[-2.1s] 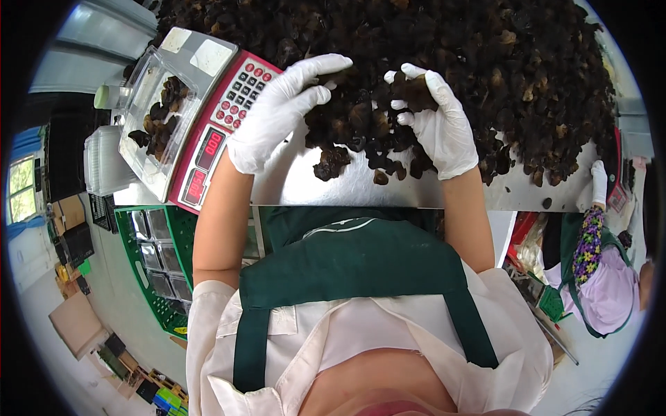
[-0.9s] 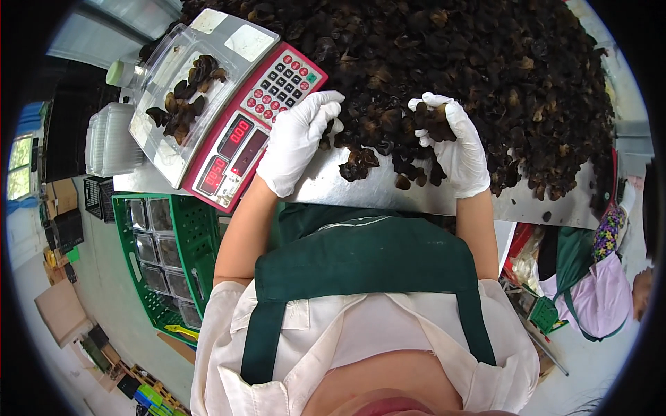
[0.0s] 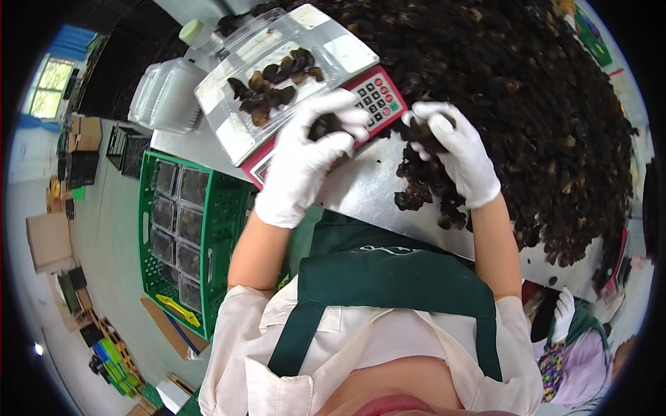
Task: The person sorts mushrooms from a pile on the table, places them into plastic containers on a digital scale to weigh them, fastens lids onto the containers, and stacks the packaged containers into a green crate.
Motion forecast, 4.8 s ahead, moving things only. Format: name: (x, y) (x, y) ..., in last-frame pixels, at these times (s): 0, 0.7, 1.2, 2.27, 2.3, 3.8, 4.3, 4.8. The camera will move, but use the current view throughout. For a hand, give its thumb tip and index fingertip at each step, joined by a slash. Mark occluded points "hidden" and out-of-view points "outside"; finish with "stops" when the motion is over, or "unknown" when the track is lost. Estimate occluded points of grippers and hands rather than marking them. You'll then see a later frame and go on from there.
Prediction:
handful of dark mushrooms: (327, 127) (230, 87) (309, 83) hidden hidden hidden hidden hidden
handful of dark mushrooms: (428, 133) (251, 84) hidden hidden hidden hidden hidden hidden
brown mushroom piece: hidden hidden hidden hidden hidden (554, 235) (546, 223) (562, 240)
brown mushroom piece: hidden hidden hidden (431, 158) (429, 158) hidden (417, 148) hidden
left hand: (349, 141)/(348, 98) (231, 83)/(225, 58) (301, 78)/(301, 58) (431, 169)/(435, 149) (431, 170)/(433, 149) (427, 190)/(436, 182) (405, 132)/(413, 129) (501, 260)/(518, 239)
right hand: (432, 116)/(415, 109) (235, 110)/(254, 77) (327, 74)/(328, 66) (454, 167)/(458, 142) (453, 166)/(456, 141) (555, 241)/(559, 228) (553, 226)/(555, 208) (578, 241)/(569, 221)

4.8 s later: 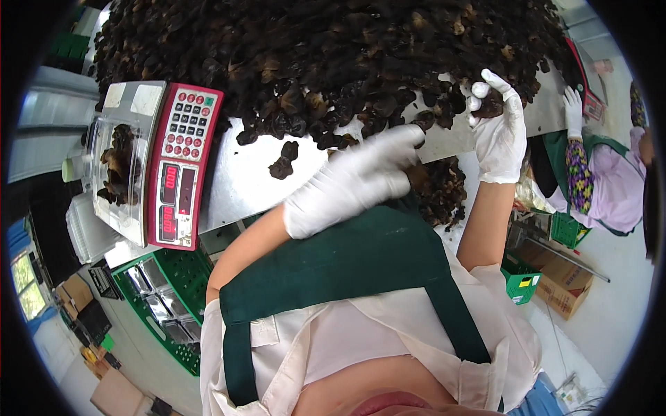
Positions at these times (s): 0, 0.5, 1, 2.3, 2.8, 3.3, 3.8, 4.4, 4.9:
handful of dark mushrooms: hidden hidden (295, 150) (208, 133) (104, 192) hidden hidden hidden hidden
handful of dark mushrooms: hidden hidden hidden (311, 68) (250, 82) (138, 102) (92, 198) hidden hidden
left hand: (402, 185)/(417, 142) (280, 174)/(259, 142) (310, 156)/(297, 130) (179, 115)/(205, 104) (96, 178)/(91, 171) (64, 241)/(67, 216) (82, 257)/(82, 238) (89, 241)/(84, 225) (92, 238)/(86, 225)
right hand: (513, 92)/(484, 74) (379, 139)/(397, 95) (359, 140)/(354, 126) (306, 39)/(300, 46) (234, 91)/(237, 69) (130, 122)/(127, 94) (96, 215)/(79, 205) (60, 187)/(76, 183) (71, 152)/(83, 154)

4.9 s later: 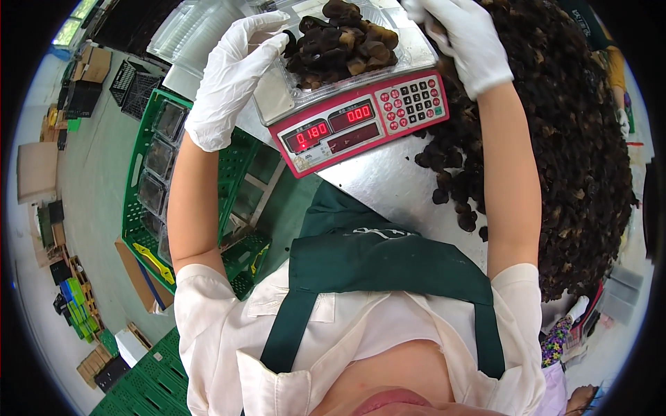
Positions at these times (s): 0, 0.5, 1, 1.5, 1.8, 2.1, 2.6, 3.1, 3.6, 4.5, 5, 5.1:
left hand: (283, 37)/(283, 20) outside (345, 9)/outside outside outside (279, 65)/(290, 35) (283, 77)/(288, 45) (282, 81)/(268, 47) (284, 45)/outside outside outside outside
right hand: outside/(415, 7) (422, 174)/(426, 161) (430, 168)/(431, 163) (445, 137)/(448, 121) (424, 72)/(421, 54) (426, 34)/(410, 37) (400, 48)/(395, 47) (402, 64)/(397, 65) (425, 30)/(428, 23) outside (407, 146)/(410, 149) (385, 170)/(386, 168)

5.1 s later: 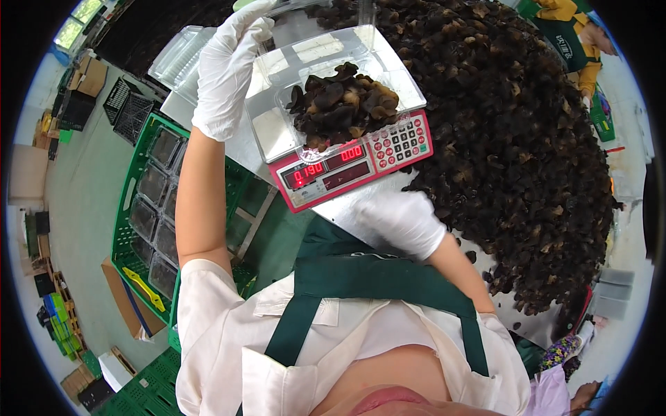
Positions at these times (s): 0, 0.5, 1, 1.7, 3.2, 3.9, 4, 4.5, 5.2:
clear plastic clamshell container: (339, 106) (343, 108) (346, 144) (129, 261) hidden hidden hidden hidden hidden
clear plastic clamshell container: hidden hidden hidden hidden (342, 71) (331, 87) stops
handful of dark mushrooms: hidden hidden hidden hidden (443, 202) (436, 215) (434, 213) (433, 208) (416, 169)
handful of dark mushrooms: hidden hidden hidden hidden (467, 223) (466, 230) (468, 228) (458, 226) (476, 196)
left hand: (259, 26)/(267, 6) (302, 150)/(310, 121) (297, 208)/(281, 156) (129, 276)/(126, 277) (379, 144)/(401, 109) (433, 233)/(449, 223) (433, 232)/(448, 222) (436, 225)/(456, 212) (429, 154)/(427, 153)
right hand: (377, 209)/(378, 207) (417, 95)/(395, 110) (401, 170)/(392, 147) (457, 168)/(457, 147) (458, 229)/(467, 218) (455, 243)/(467, 227) (454, 243)/(468, 225) (451, 232)/(456, 223) (495, 177)/(480, 168)

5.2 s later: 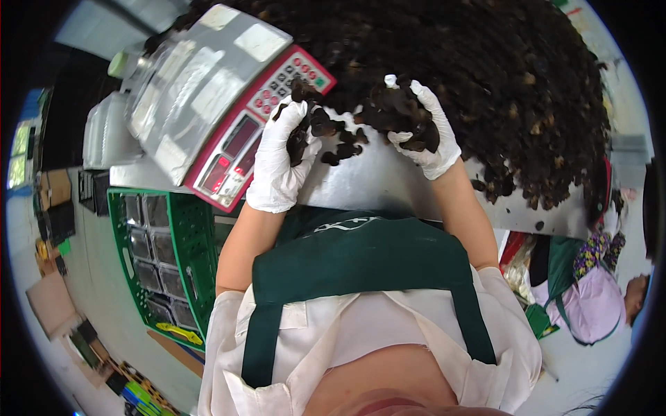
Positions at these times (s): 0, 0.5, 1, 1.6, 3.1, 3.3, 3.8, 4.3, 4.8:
clear plastic clamshell container: (179, 96) (179, 96) (184, 96) (192, 89) stops
handful of dark mushrooms: (305, 123) (135, 128) (188, 83) hidden hidden hidden hidden hidden hidden
handful of dark mushrooms: (401, 114) (173, 69) hidden hidden hidden hidden hidden hidden hidden
brown mushroom clump: hidden hidden hidden hidden (365, 94) (372, 104) (350, 105) (380, 117) hidden
dark mushroom piece: hidden hidden hidden hidden (391, 95) (397, 107) (434, 128) hidden hidden
left hand: (297, 103)/(299, 101) (130, 124)/(125, 118) (182, 101)/(170, 75) (324, 154)/(338, 132) (358, 125)/(367, 107) (371, 117)/(372, 81) (357, 117)/(357, 86) (370, 113)/(385, 97) (404, 131)/(418, 110)
right hand: (414, 80)/(389, 79) (148, 59)/(152, 76) (191, 54)/(202, 46) (388, 140)/(384, 130) (387, 103)/(392, 82) (393, 116)/(397, 97) (439, 141)/(441, 123) (488, 203)/(490, 176) (492, 228)/(486, 203)

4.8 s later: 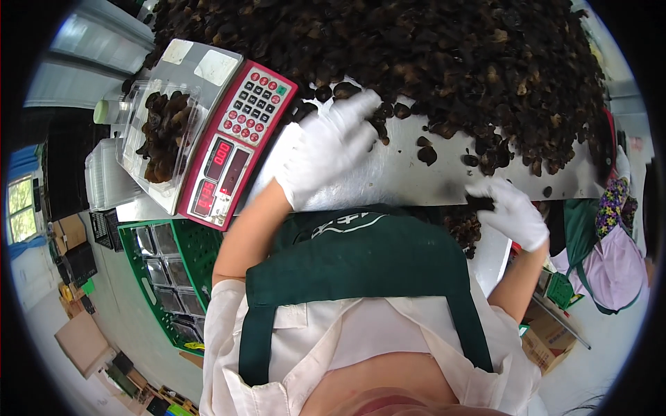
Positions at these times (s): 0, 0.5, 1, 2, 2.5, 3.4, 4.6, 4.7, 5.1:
dark mushroom piece: hidden hidden hidden (369, 160) (368, 158) (426, 169) hidden hidden hidden
handful of dark mushrooms: hidden hidden hidden (335, 134) (329, 146) (332, 141) (307, 163) (309, 159) (281, 193)
left hand: (363, 128)/(374, 103) (334, 71)/(335, 59) (300, 26)/(293, 18) (312, 152)/(312, 131) (329, 160)/(325, 129) (327, 163)/(325, 134) (307, 171)/(293, 143) (305, 169)/(301, 145) (291, 188)/(284, 170)
right hand: (483, 211)/(473, 185) (424, 173)/(421, 161) (421, 164)/(417, 157) (509, 195)/(504, 193) (366, 168)/(371, 148) (429, 169)/(424, 166) (319, 171)/(303, 145) (321, 164)/(312, 146) (315, 142)/(308, 126)

